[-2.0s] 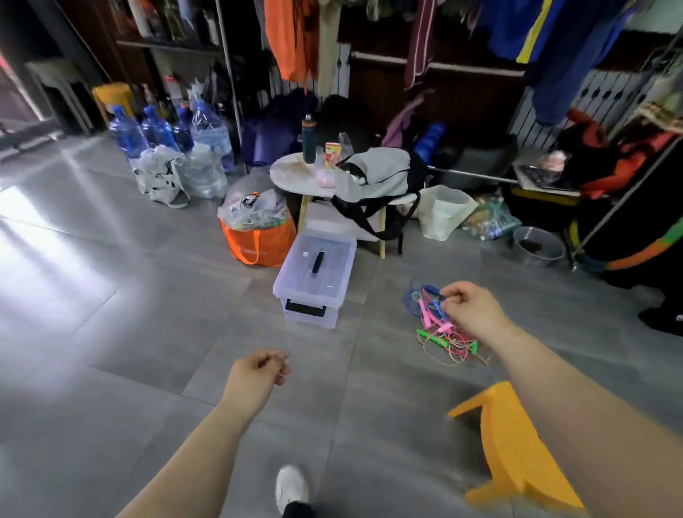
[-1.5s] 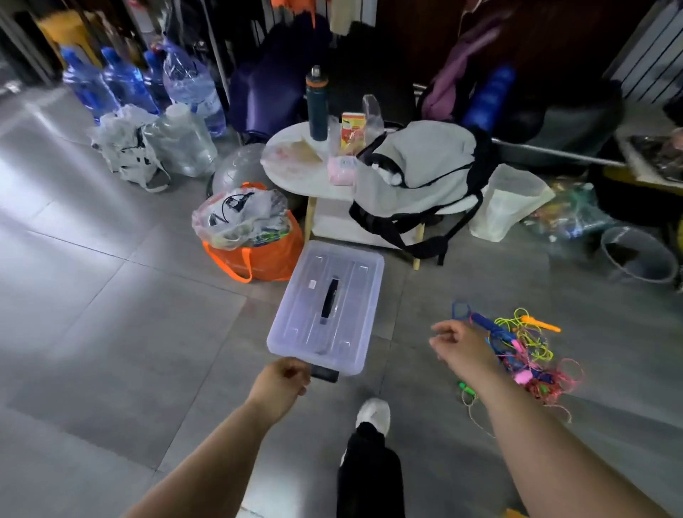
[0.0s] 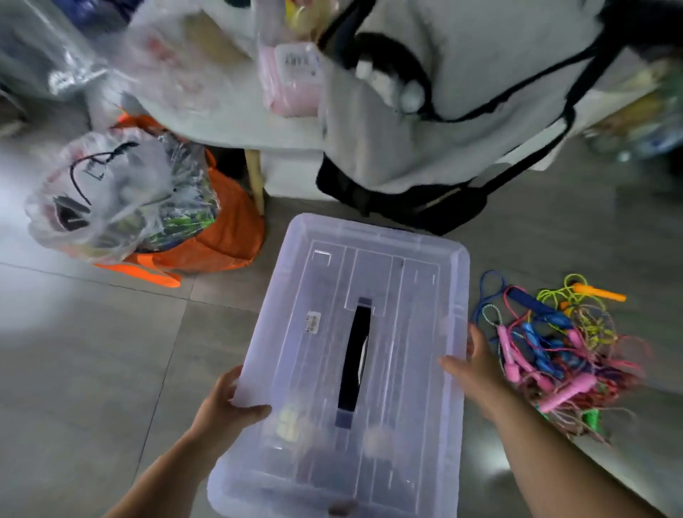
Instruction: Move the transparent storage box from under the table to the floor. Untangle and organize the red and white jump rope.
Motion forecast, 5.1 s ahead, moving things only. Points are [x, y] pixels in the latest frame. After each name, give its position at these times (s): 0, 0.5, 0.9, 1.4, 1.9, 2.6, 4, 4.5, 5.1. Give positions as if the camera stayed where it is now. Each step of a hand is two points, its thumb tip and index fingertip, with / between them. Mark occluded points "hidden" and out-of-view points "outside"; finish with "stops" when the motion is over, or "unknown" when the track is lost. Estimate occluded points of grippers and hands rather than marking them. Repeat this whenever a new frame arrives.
transparent storage box with black handle: [352, 368] outside outside outside outside outside outside outside outside
left hand: [281, 418]/[262, 369] [611, 486]/[585, 420] outside unknown
right hand: [441, 357]/[458, 320] outside unknown

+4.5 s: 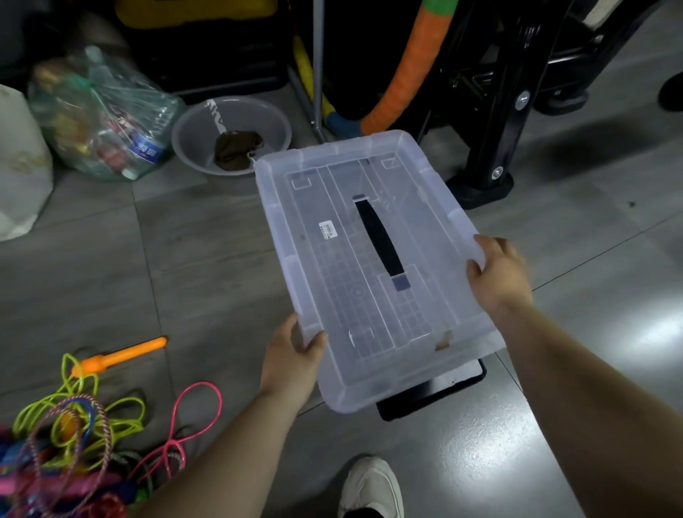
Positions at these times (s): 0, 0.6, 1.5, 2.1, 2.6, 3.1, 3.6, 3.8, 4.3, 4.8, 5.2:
transparent storage box with black handle: [379, 267] [275, 289] stops
red and white jump rope with pink handles: [64, 465] [64, 465] outside outside hidden outside outside outside outside outside outside
left hand: [324, 328]/[295, 301] outside outside unknown
right hand: [472, 256]/[477, 231] outside outside/[72, 490] outside unknown

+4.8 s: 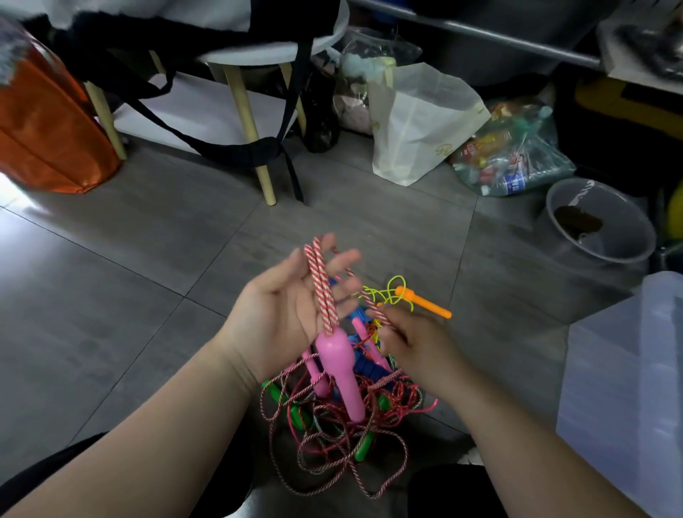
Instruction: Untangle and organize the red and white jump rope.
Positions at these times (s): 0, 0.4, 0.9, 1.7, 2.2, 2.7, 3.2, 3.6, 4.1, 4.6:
red and white jump rope with pink handles: [323, 294] [314, 304] [341, 343] [281, 271] [331, 319] [331, 321] [292, 276] [325, 348] [303, 299] [285, 286]
left hand: [316, 261]/[352, 242] [324, 240]/[336, 232] [359, 387]/[383, 347] [297, 264]/[282, 209] [327, 369]/[370, 318] [345, 310]/[372, 294] [302, 308]/[311, 239] [351, 368]/[369, 356] [302, 268]/[330, 266] [287, 247]/[328, 249]
right hand: [373, 322]/[357, 330] [343, 344]/[327, 339] [382, 298]/[384, 296] [342, 351]/[317, 338] [358, 314]/[348, 307] [368, 303]/[350, 304] [337, 333]/[320, 332] [369, 312]/[357, 295] [358, 316]/[352, 285] [353, 300]/[341, 298]

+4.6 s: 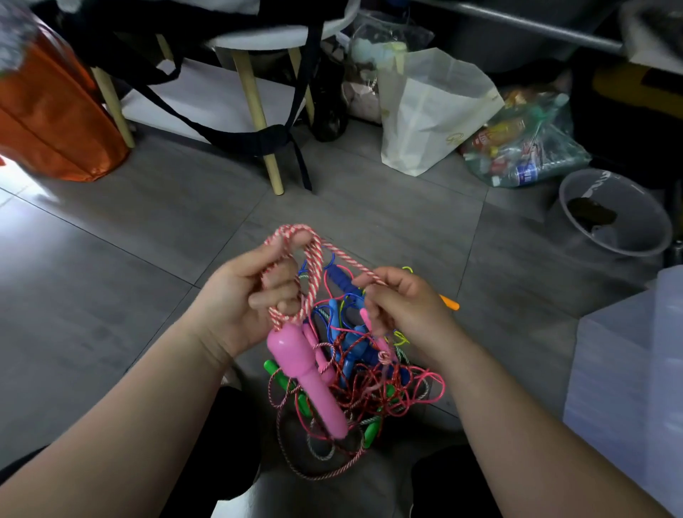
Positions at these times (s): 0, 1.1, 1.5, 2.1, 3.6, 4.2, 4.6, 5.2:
red and white jump rope with pink handles: [297, 274] [327, 335] [331, 308] [315, 310] [311, 279] [281, 265] [303, 271] [314, 304]
left hand: [300, 234]/[341, 237] [362, 310]/[371, 326] [333, 283]/[325, 302] [316, 275]/[323, 297] [298, 240]/[307, 255] [270, 222]/[280, 232] [306, 241]/[320, 237] [337, 275]/[355, 279]
right hand: [365, 289]/[353, 287] [359, 296]/[372, 296] [382, 281]/[370, 289] [334, 293]/[323, 288] [380, 312]/[387, 263] [384, 269]/[377, 279] [335, 311]/[326, 322] [352, 319]/[335, 313]

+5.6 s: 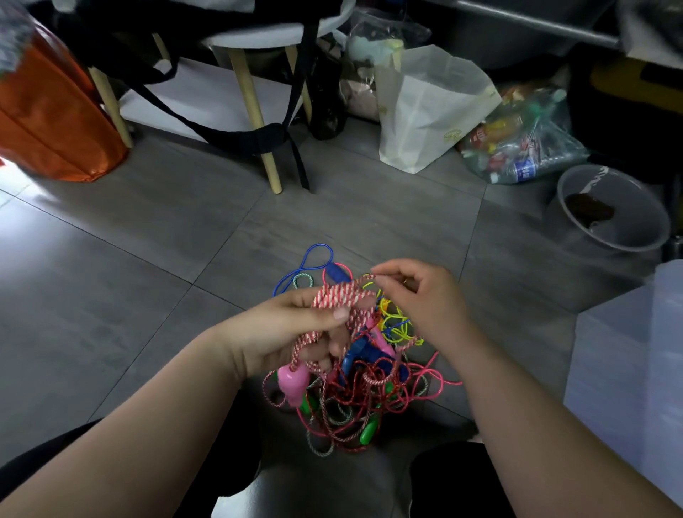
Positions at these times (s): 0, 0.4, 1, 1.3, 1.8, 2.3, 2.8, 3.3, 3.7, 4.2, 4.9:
red and white jump rope with pink handles: [333, 315] [283, 262] [320, 323] [321, 315] [279, 265] [315, 323] [302, 284] [282, 270] [312, 336] [311, 300] [292, 287]
left hand: [351, 319]/[382, 308] [298, 236]/[293, 216] [356, 309]/[365, 343] [322, 301]/[347, 305] [268, 228]/[300, 222] [341, 270]/[344, 344] [313, 254]/[332, 264] [297, 259]/[307, 252] [324, 294]/[344, 350] [318, 299]/[327, 290] [302, 240]/[321, 253]
right hand: [372, 275]/[360, 272] [339, 328]/[311, 320] [348, 296]/[348, 285] [357, 283]/[346, 286] [324, 332]/[313, 343] [355, 293]/[350, 292] [348, 314]/[338, 330] [325, 338]/[315, 345] [345, 314]/[340, 312] [342, 293]/[329, 304] [311, 346]/[308, 346]

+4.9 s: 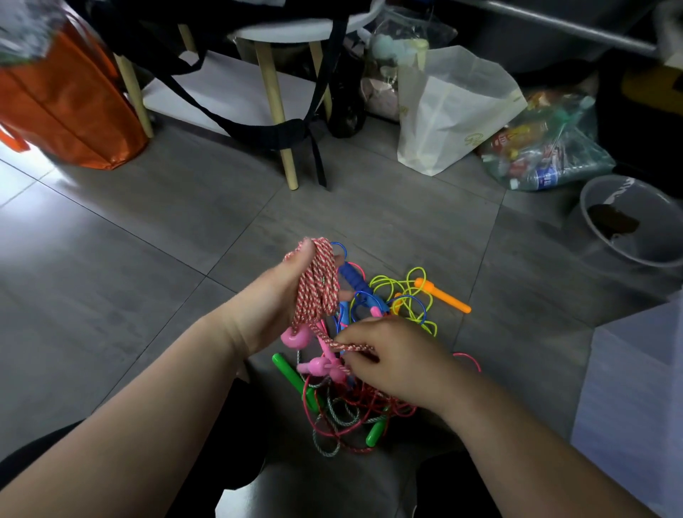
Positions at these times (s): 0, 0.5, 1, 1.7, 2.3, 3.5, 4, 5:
red and white jump rope with pink handles: [315, 286] [336, 343] [326, 290] [288, 246] [328, 314] [355, 320] [351, 344] [363, 295]
left hand: [328, 239]/[345, 253] [352, 277]/[384, 347] [325, 253]/[364, 260] [311, 263]/[321, 242] [370, 318]/[359, 319] [370, 323]/[365, 327] [361, 367]/[346, 370] [357, 290]/[359, 275]
right hand: [331, 347]/[326, 346] [378, 292]/[378, 291] [381, 291]/[366, 292] [341, 338]/[323, 336] [359, 303]/[347, 286] [354, 318]/[351, 314] [360, 347]/[339, 311] [367, 294]/[376, 270]

